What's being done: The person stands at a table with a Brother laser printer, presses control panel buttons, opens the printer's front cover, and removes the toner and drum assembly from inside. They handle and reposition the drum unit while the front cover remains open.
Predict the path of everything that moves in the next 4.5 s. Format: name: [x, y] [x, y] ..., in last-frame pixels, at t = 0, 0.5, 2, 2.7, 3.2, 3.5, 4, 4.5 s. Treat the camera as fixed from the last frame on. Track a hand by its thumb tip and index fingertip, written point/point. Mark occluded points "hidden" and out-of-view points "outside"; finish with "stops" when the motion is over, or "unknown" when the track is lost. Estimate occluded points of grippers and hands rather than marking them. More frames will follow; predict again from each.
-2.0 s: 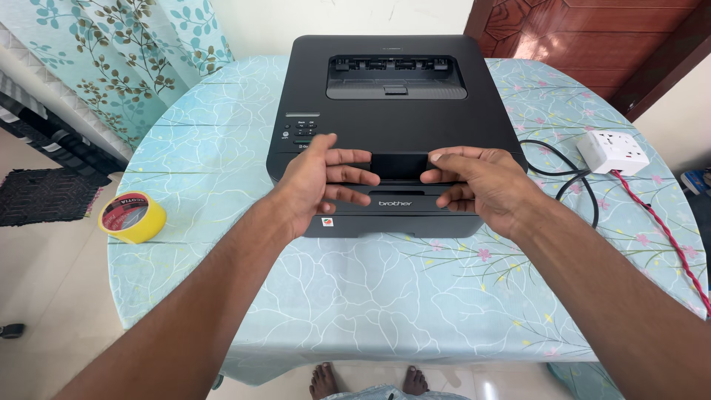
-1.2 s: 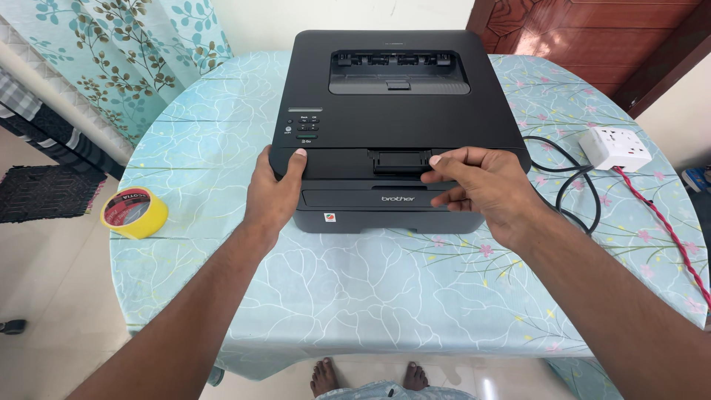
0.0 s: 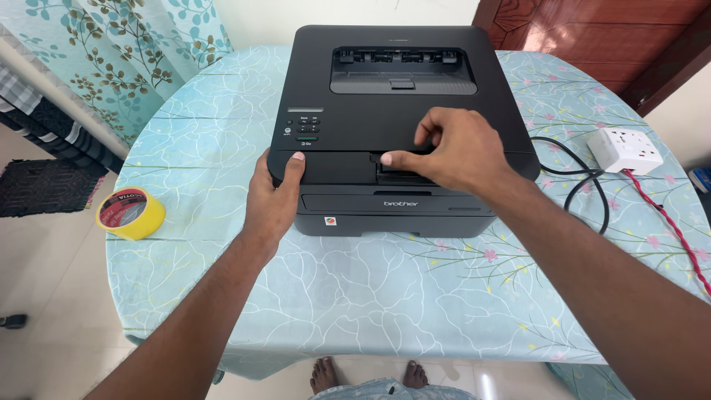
left hand: [298, 156]/[283, 150] [296, 147]/[283, 141] [301, 152]/[290, 144] [356, 179]/[335, 133] [367, 201]/[353, 156] [394, 205]/[378, 173] [398, 185]/[386, 177] [388, 163]/[378, 164]
right hand: [386, 165]/[427, 153] [374, 166]/[412, 147] [429, 154]/[460, 152] [461, 177]/[465, 135] [459, 188]/[461, 153] [446, 201]/[458, 179] [442, 187]/[452, 188] [439, 165]/[449, 168]

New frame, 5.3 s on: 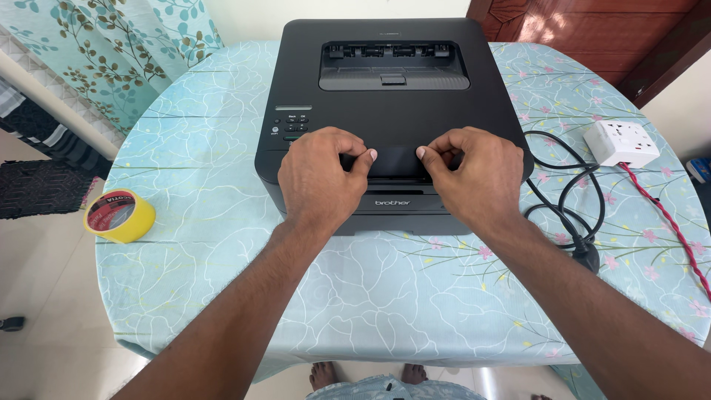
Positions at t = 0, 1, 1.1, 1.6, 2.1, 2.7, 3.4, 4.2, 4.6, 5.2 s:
black printer paper support flap: [396, 163] [388, 159] [388, 161] [330, 138] stops
left hand: [370, 156]/[363, 165] [365, 151]/[358, 159] [365, 150]/[357, 158] [334, 180]/[329, 145] [255, 172]/[259, 131] [237, 114]/[224, 89] [228, 93]/[242, 91] [238, 87]/[251, 88] stops
right hand: [423, 153]/[432, 160] [413, 150]/[423, 158] [412, 149]/[422, 157] [375, 169]/[389, 136] [307, 177]/[340, 138] [295, 145]/[324, 109] [277, 126]/[310, 89] [269, 125]/[315, 85] [275, 124]/[316, 93] [282, 120]/[316, 94]

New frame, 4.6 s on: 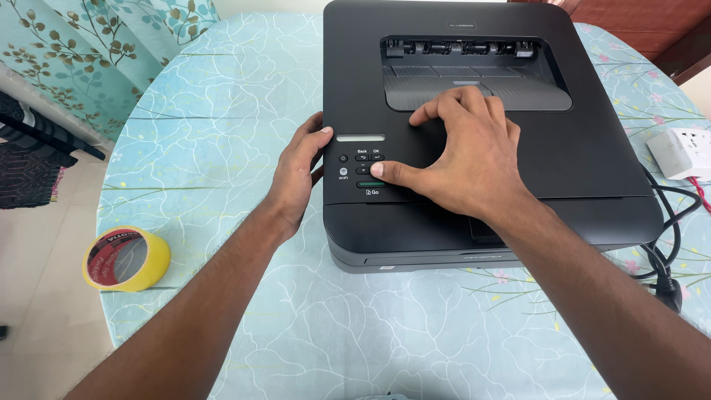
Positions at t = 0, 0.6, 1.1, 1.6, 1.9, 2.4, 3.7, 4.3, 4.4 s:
left hand: [326, 132]/[321, 117] [327, 133]/[324, 118] [326, 132]/[322, 118] [325, 134]/[322, 118] [324, 134]/[320, 119] [323, 134]/[323, 119] [320, 142]/[319, 128] stops
right hand: [377, 180]/[421, 130] [384, 173]/[420, 131] [381, 166]/[416, 129] [373, 156]/[415, 121] [359, 160]/[413, 119] [349, 175]/[410, 123] [356, 202]/[377, 141] [440, 184]/[461, 130] [444, 183]/[467, 131]

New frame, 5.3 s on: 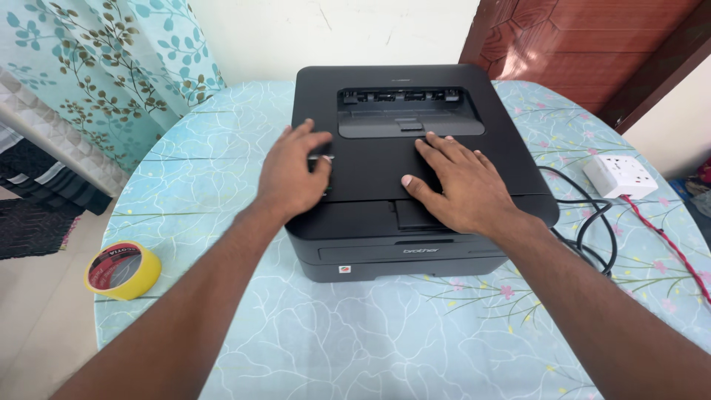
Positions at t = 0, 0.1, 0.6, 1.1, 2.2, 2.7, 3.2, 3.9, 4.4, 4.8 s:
left hand: [321, 160]/[327, 136] [343, 162]/[348, 141] [417, 131]/[410, 121] [425, 126]/[413, 121] [423, 125]/[425, 117] [420, 141]/[423, 130] [432, 168]/[417, 139] [430, 172]/[413, 146] [431, 162]/[414, 133] [432, 154]/[414, 124]
right hand: [408, 181]/[424, 142] [413, 182]/[428, 141] [428, 160]/[436, 127] [457, 118]/[446, 115] [449, 128]/[446, 118] [452, 151]/[447, 132] [452, 169]/[447, 138] [448, 173]/[443, 143] [452, 158]/[444, 130] [450, 151]/[441, 120]

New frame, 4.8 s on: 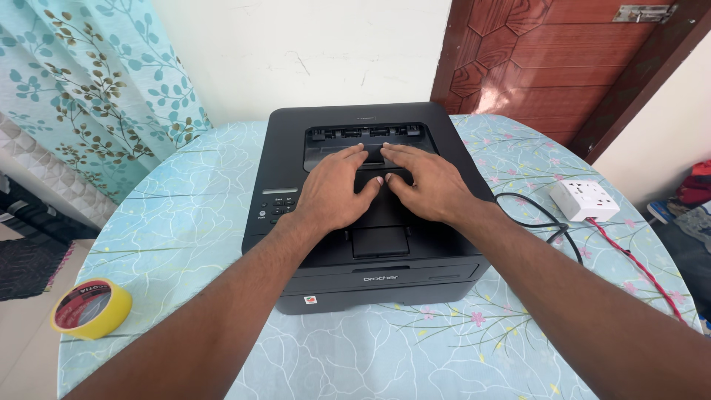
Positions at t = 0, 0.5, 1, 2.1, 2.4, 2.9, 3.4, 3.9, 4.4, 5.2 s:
left hand: [377, 184]/[363, 156] [373, 185]/[369, 165] [369, 182]/[370, 165] [391, 180]/[384, 168] [415, 176]/[407, 168] [431, 147]/[428, 155] [412, 119]/[413, 133] [376, 102]/[392, 134] [370, 105]/[404, 123] [365, 104]/[407, 116]
right hand: [394, 180]/[386, 152] [389, 187]/[379, 155] [381, 187]/[372, 160] [403, 199]/[405, 156] [433, 194]/[442, 151] [481, 150]/[482, 124] [468, 146]/[470, 132] [445, 132]/[447, 121] [440, 133]/[446, 119] [440, 137]/[444, 121]

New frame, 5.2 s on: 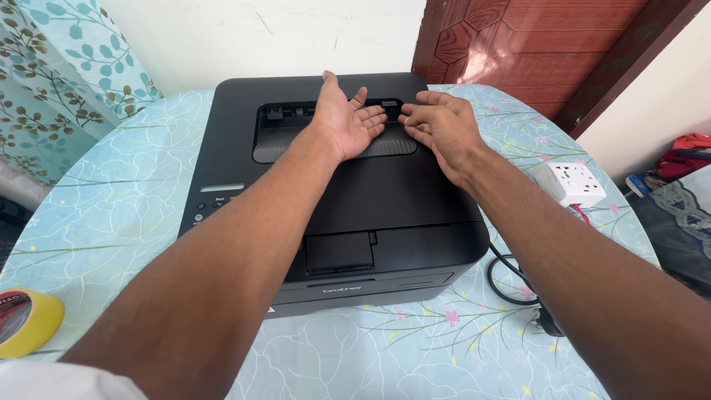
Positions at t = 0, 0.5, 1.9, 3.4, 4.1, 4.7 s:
left hand: [324, 75]/[377, 89] [324, 74]/[377, 89] [240, 86]/[284, 94] [193, 94]/[208, 85] [217, 143]/[213, 91] [219, 144]/[215, 94]
right hand: [412, 120]/[420, 98] [414, 127]/[421, 103] [436, 89]/[407, 92] [261, 80]/[278, 89] [273, 82]/[275, 96] [261, 82]/[261, 99]

